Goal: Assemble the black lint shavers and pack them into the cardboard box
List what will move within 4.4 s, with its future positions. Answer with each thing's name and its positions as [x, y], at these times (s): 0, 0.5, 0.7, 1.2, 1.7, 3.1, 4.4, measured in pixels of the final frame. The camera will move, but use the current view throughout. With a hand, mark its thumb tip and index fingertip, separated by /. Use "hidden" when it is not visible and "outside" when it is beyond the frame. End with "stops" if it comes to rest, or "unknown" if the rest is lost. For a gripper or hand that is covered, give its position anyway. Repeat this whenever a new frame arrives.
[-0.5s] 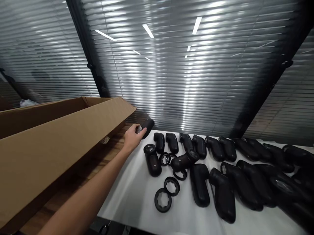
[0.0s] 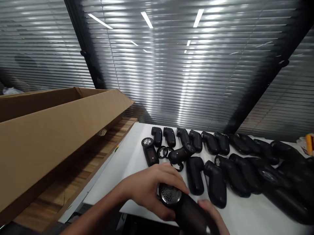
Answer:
black lint shaver: [187, 210] [198, 221] [202, 224] [207, 213] hidden [228, 216] [231, 219]
black plastic ring: [161, 189] [162, 188] [161, 184] [180, 175] [203, 173] [216, 187] hidden
left hand: [177, 224]/[192, 196] [169, 202]/[166, 175] [164, 192]/[165, 166] [181, 184]/[190, 166] [210, 191]/[219, 167] [229, 189]/[235, 197] [226, 180]/[230, 194]

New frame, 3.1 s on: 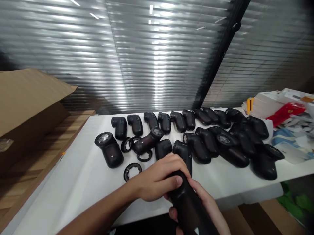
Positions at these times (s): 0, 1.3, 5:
left hand: [188, 180]/[195, 183] [185, 169]/[190, 181] unknown

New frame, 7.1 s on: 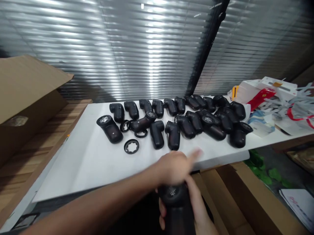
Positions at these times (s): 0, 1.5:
black lint shaver: [178, 210] [196, 201]
black plastic ring: [172, 191] [183, 170]
left hand: [197, 144]/[188, 173] [195, 175]/[197, 172]
right hand: [180, 171]/[157, 195] [192, 167]/[169, 189]

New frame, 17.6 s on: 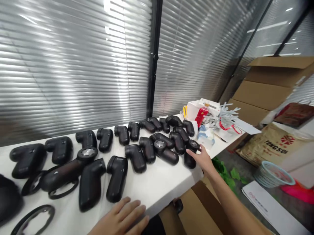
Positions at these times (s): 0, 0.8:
black lint shaver: [191, 155] [156, 215]
left hand: [142, 233]/[149, 221] [133, 196]/[144, 170]
right hand: [191, 147]/[196, 144] [154, 206]/[134, 210]

